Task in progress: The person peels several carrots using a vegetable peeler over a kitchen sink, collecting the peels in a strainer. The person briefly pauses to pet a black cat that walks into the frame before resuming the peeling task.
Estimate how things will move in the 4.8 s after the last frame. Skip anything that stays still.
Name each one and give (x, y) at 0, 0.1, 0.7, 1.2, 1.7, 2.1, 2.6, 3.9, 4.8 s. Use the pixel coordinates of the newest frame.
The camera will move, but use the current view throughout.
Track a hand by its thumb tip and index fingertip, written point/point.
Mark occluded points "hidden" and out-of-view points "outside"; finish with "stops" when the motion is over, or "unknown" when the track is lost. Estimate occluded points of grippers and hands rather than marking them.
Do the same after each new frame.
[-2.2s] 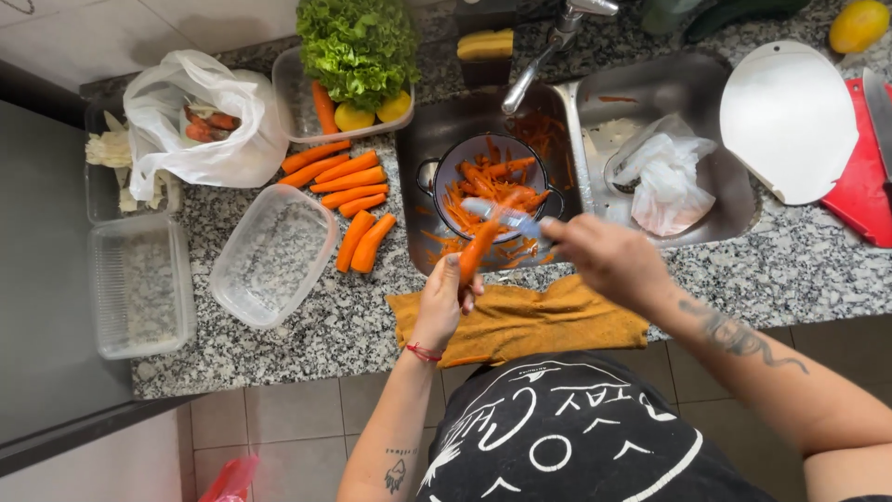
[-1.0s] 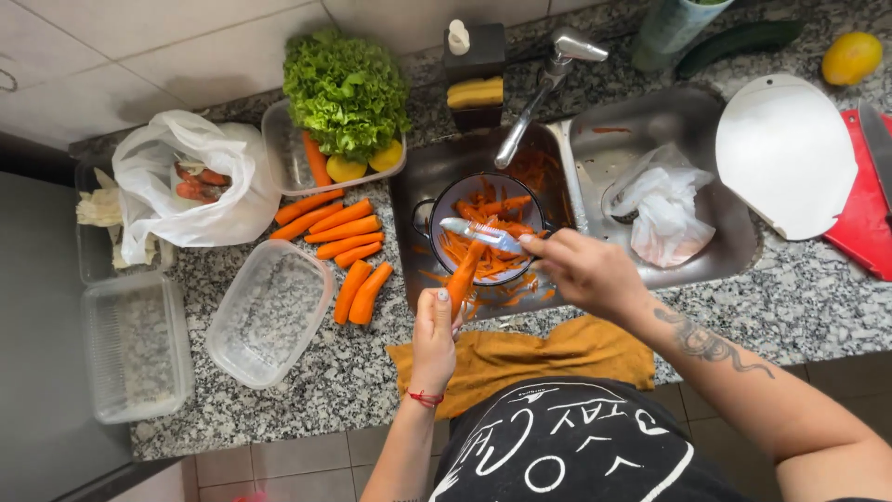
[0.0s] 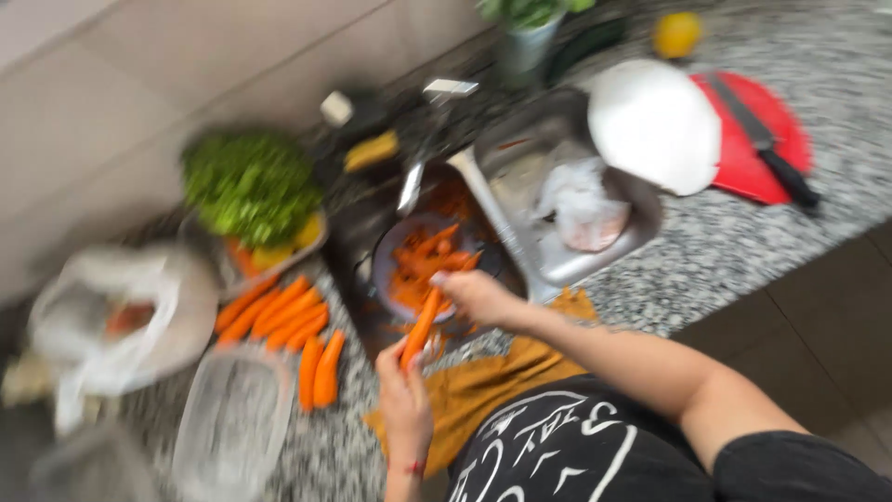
long orange carrot: (421, 328) (416, 331) (399, 321) (789, 283) outside outside outside outside outside
left hand: (410, 362)/(405, 347) (408, 356)/(400, 344) (404, 335)/(387, 320) (772, 296)/(781, 276) outside outside outside outside outside
right hand: (438, 291)/(437, 291) (431, 275)/(450, 300) (538, 304)/(506, 283) (833, 308)/(879, 263) outside outside outside outside outside

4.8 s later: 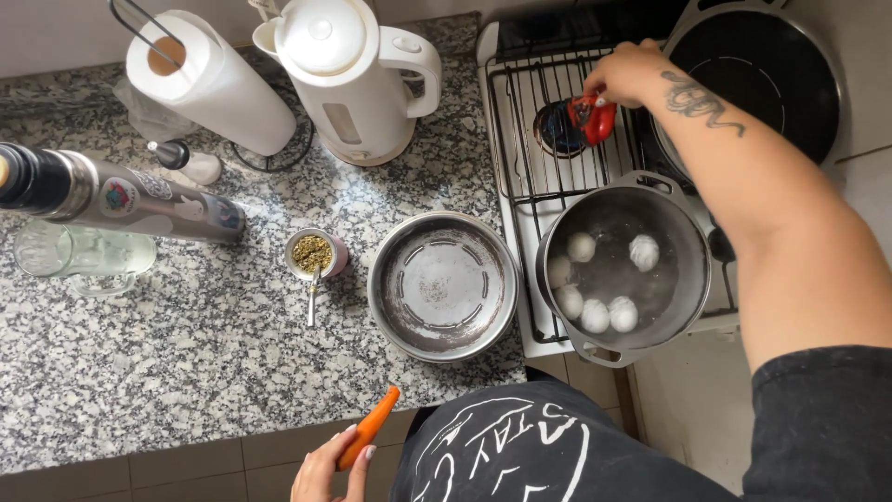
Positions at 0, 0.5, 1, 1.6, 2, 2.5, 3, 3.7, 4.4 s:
long orange carrot: (368, 428) (371, 416) (325, 443) outside outside outside outside outside outside
left hand: (366, 450)/(354, 434) (366, 436)/(354, 420) (315, 466)/(298, 451) outside outside outside outside outside outside

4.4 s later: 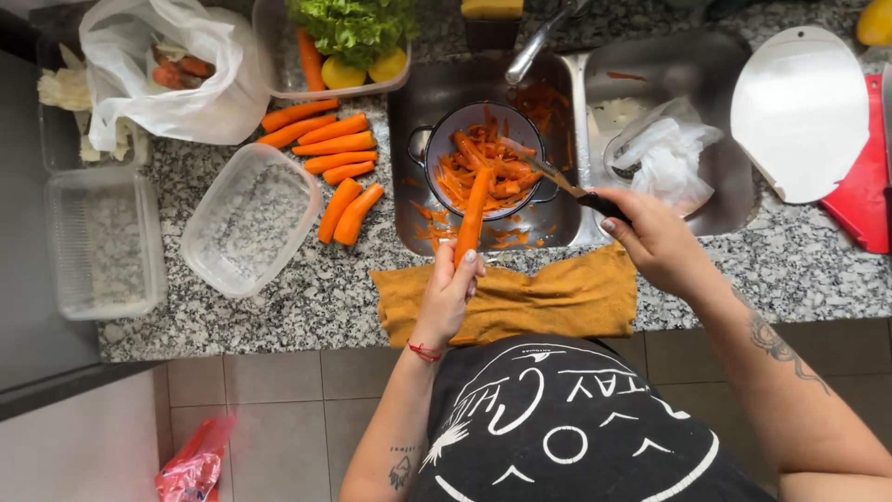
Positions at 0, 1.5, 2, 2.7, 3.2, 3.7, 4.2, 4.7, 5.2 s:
small black-handled knife: (567, 185) (521, 212) (517, 218) (551, 153) (527, 184) (507, 232) (521, 214) (508, 232) (551, 158)
left hand: (469, 254)/(475, 245) (468, 229)/(467, 202) (478, 249)/(489, 242) (468, 244)/(475, 238) (464, 242)/(477, 235) (455, 236)/(483, 245) (447, 236)/(480, 254) (462, 235)/(482, 246) (466, 236)/(479, 250)
right hand: (604, 224)/(593, 201) (547, 233)/(536, 198) (566, 223)/(538, 206) (589, 189)/(568, 162) (574, 211)/(546, 190) (554, 241)/(529, 218) (557, 221)/(538, 207) (553, 248)/(533, 221) (582, 189)/(566, 166)

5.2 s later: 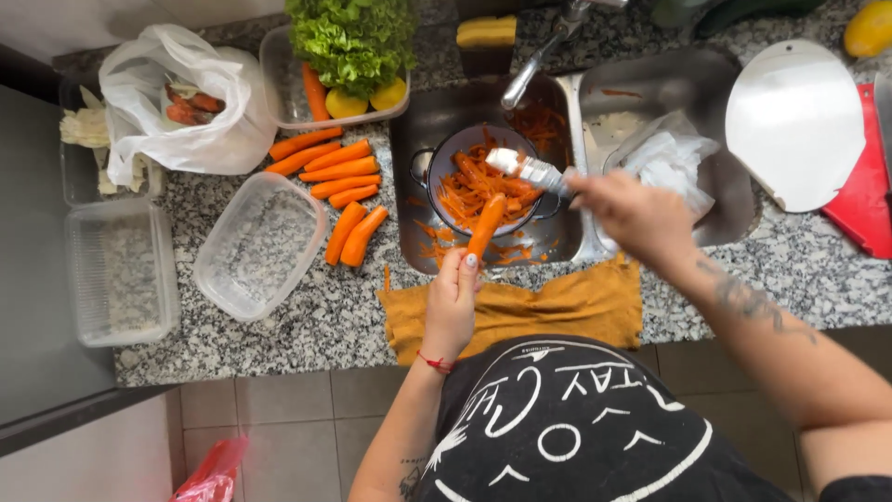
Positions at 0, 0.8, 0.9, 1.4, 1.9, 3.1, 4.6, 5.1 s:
long orange carrot: (482, 234) (483, 241) (482, 244) (480, 241) (489, 242) (505, 249) (494, 234) (496, 232)
small black-handled knife: (549, 177) (567, 163) (534, 212) (526, 239) (527, 256) (550, 217) (585, 173) (547, 206)
left hand: (469, 256)/(482, 268) (460, 252)/(491, 273) (462, 250)/(491, 272) (478, 263)/(487, 262) (481, 271)/(500, 276) (485, 273)/(500, 288) (469, 252)/(484, 260) (478, 251)/(494, 259)
right hand: (581, 206)/(564, 184) (591, 200)/(571, 179) (572, 233)/(546, 215) (565, 255)/(542, 233) (574, 260)/(547, 239) (590, 233)/(569, 213) (605, 211)/(591, 186) (587, 228)/(572, 205)

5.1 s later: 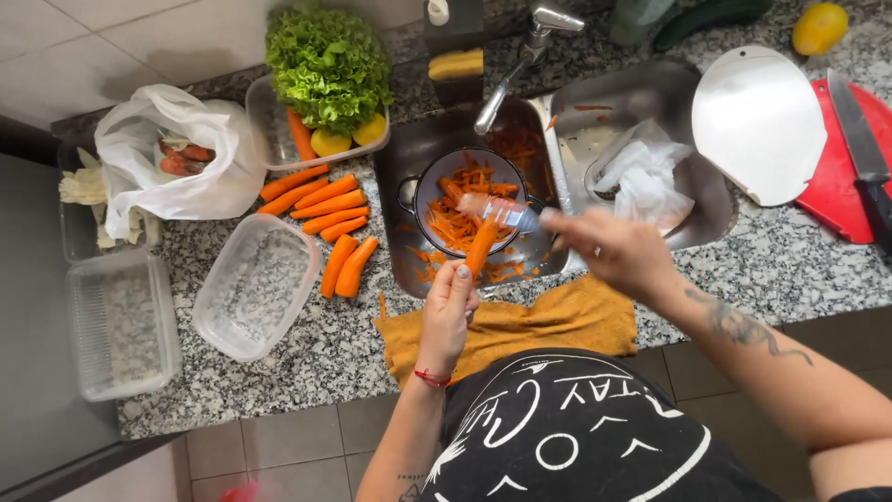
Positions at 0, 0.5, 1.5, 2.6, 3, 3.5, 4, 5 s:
long orange carrot: (479, 248) (474, 266) (505, 264) (466, 252) (478, 237) (488, 271) (492, 252) (482, 245)
small black-handled knife: (524, 219) (521, 236) (542, 215) (527, 251) (547, 205) (517, 201) (546, 201) (509, 251)
left hand: (463, 268)/(480, 275) (457, 265)/(481, 287) (482, 274)/(499, 273) (475, 254)/(449, 238) (474, 243)/(466, 212) (483, 249)/(487, 248) (494, 262)/(489, 248) (504, 256)/(475, 229)
right hand: (564, 237)/(548, 216) (564, 248)/(544, 225) (551, 232)/(541, 236) (526, 214)/(528, 263) (528, 220)/(529, 221) (516, 219)/(514, 221) (550, 226)/(556, 210) (490, 284)/(498, 270)

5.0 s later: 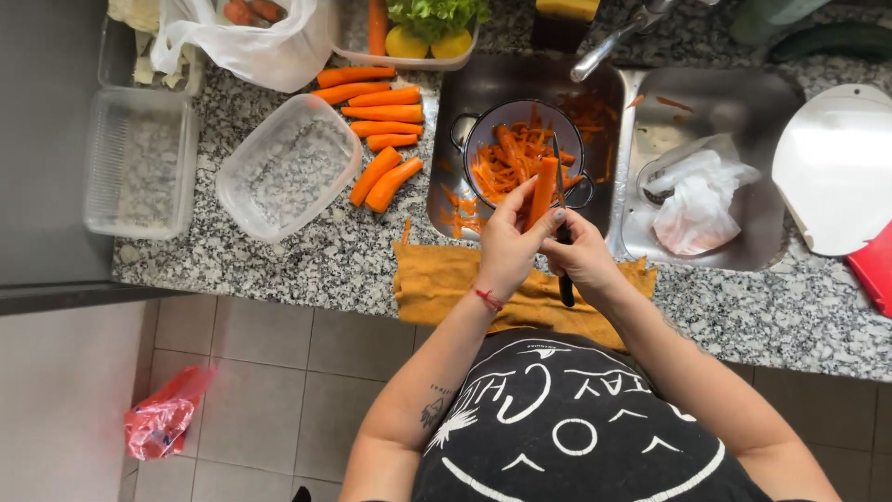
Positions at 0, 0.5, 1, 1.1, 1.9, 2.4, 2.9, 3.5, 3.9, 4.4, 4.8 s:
long orange carrot: (541, 195) (541, 202) (553, 221) (549, 229) (531, 201) (532, 197) (591, 200) (594, 173) (432, 77) (350, 96) (350, 96)
small black-handled knife: (562, 212) (610, 181) (596, 213) (595, 210) (654, 132) (568, 267) (623, 236) (627, 206) (589, 156) (559, 177) (610, 213)
left hand: (562, 211)/(538, 177) (539, 219)/(536, 201) (553, 236)/(546, 214) (552, 238)/(544, 214) (536, 216)/(522, 193) (524, 190)/(543, 193) (463, 239)/(419, 210) (558, 218)/(545, 205) (448, 81)/(443, 79) (573, 183)/(569, 189) (507, 138)/(514, 144)
right hand: (531, 239)/(543, 227) (606, 218)/(616, 177) (611, 238)/(608, 218) (610, 231)/(610, 216) (653, 183)/(654, 157) (534, 234)/(541, 225) (601, 219)/(598, 224) (605, 198)/(605, 205) (586, 184)/(597, 160) (571, 209)/(576, 187) (624, 253)/(627, 229)

